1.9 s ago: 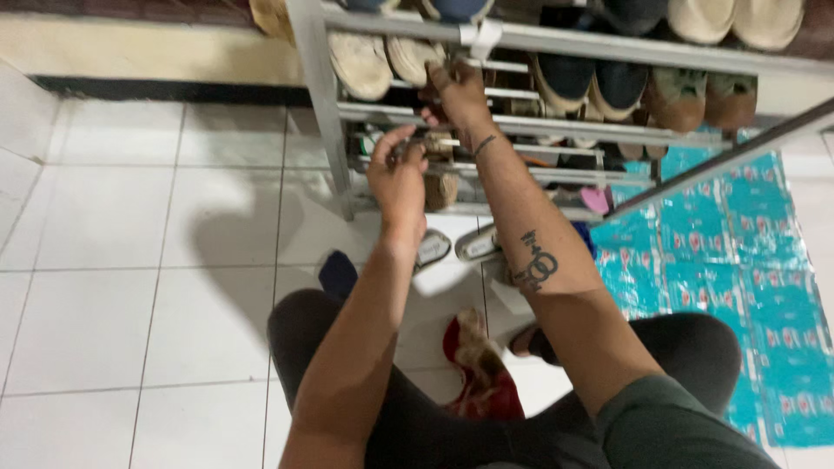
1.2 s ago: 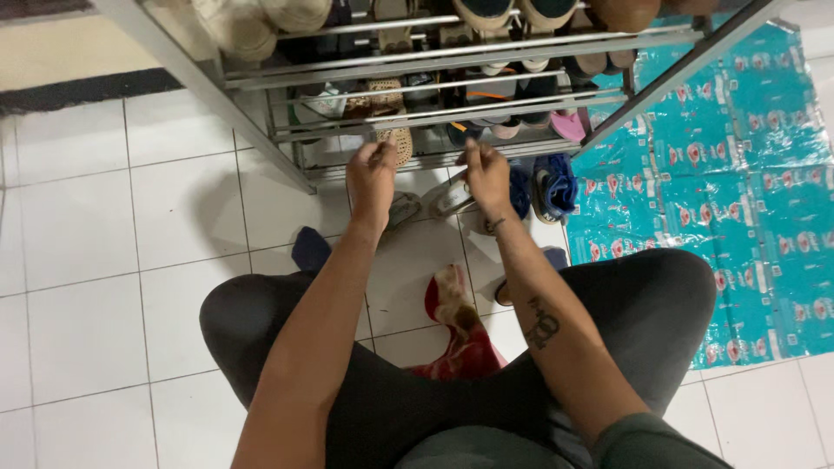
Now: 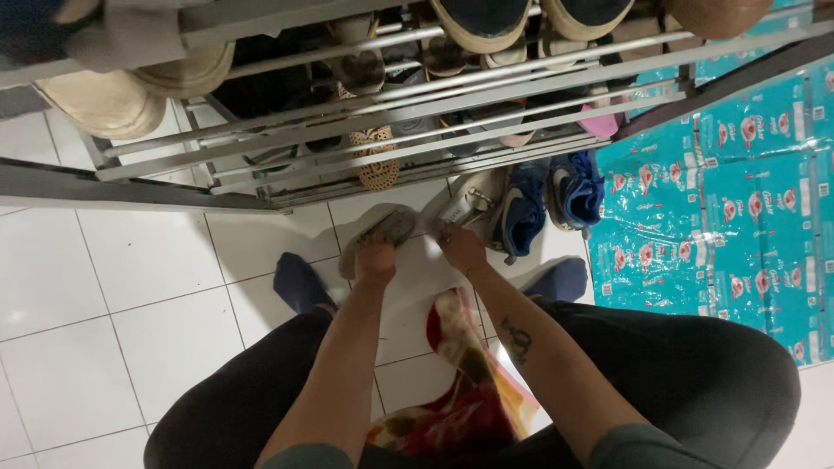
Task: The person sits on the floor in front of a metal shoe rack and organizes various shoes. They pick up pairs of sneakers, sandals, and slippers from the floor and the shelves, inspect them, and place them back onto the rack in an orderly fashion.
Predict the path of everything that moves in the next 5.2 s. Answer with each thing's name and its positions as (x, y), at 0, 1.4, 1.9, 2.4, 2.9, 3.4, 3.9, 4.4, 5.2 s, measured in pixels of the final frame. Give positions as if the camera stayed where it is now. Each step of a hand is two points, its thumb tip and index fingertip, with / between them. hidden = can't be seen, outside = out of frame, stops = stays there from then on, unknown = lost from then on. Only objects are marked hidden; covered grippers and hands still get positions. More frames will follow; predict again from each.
beige loafer with metal chain: (379, 237) (426, 328) (426, 319) (476, 366) (491, 365) (460, 359) (436, 373) (408, 423) (388, 382)
beige loafer with metal chain: (469, 205) (446, 280) (474, 322) (584, 291) (605, 251) (579, 304) (508, 273) (492, 273) (481, 294)
left hand: (388, 259)/(386, 243) (452, 319)/(450, 299) (445, 364)/(443, 341) (449, 377)/(446, 345) (443, 362)/(461, 363) (449, 354)/(460, 361) (455, 366)/(459, 376) (464, 385)/(469, 401) (361, 329)/(325, 294)
right hand: (439, 237)/(442, 231) (467, 389)/(472, 373) (570, 306)/(594, 247) (697, 252)/(669, 233) (705, 236)/(689, 228) (661, 269)/(683, 240) (561, 262)/(561, 247) (542, 271)/(538, 245) (514, 297)/(502, 270)

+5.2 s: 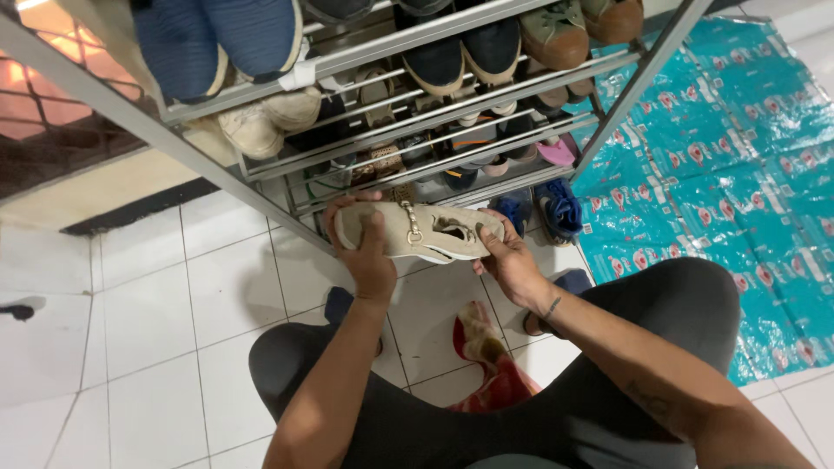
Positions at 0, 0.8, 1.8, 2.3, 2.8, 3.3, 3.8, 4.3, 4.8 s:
beige loafer with metal chain: (391, 229) (387, 202) (378, 164) (373, 166) (373, 166) (373, 166) (373, 166) (373, 166) hidden
beige loafer with metal chain: (463, 231) (454, 190) (424, 143) stops
blue Nike sneaker: (508, 212) (508, 212) (508, 212) (508, 212) (508, 212) (496, 164) (485, 238) (397, 415) (353, 331)
blue Nike sneaker: (558, 208) (558, 208) (558, 208) (558, 208) (558, 208) (543, 205) (536, 222) (454, 206) (409, 185)
left hand: (374, 213)/(352, 201) (360, 200)/(348, 189) (361, 181)/(342, 165) (385, 194)/(367, 179) (488, 262)/(490, 243) (479, 266)/(480, 255) (505, 254)/(490, 230) (463, 242)/(422, 184) (360, 204)/(360, 178)
right hand: (487, 229)/(478, 217) (473, 188)/(458, 191) (434, 140)/(461, 128) (487, 176)/(493, 175) (542, 241)/(548, 225) (543, 237)/(548, 231) (541, 214)/(549, 215) (473, 185)/(458, 168) (481, 187)/(479, 192)

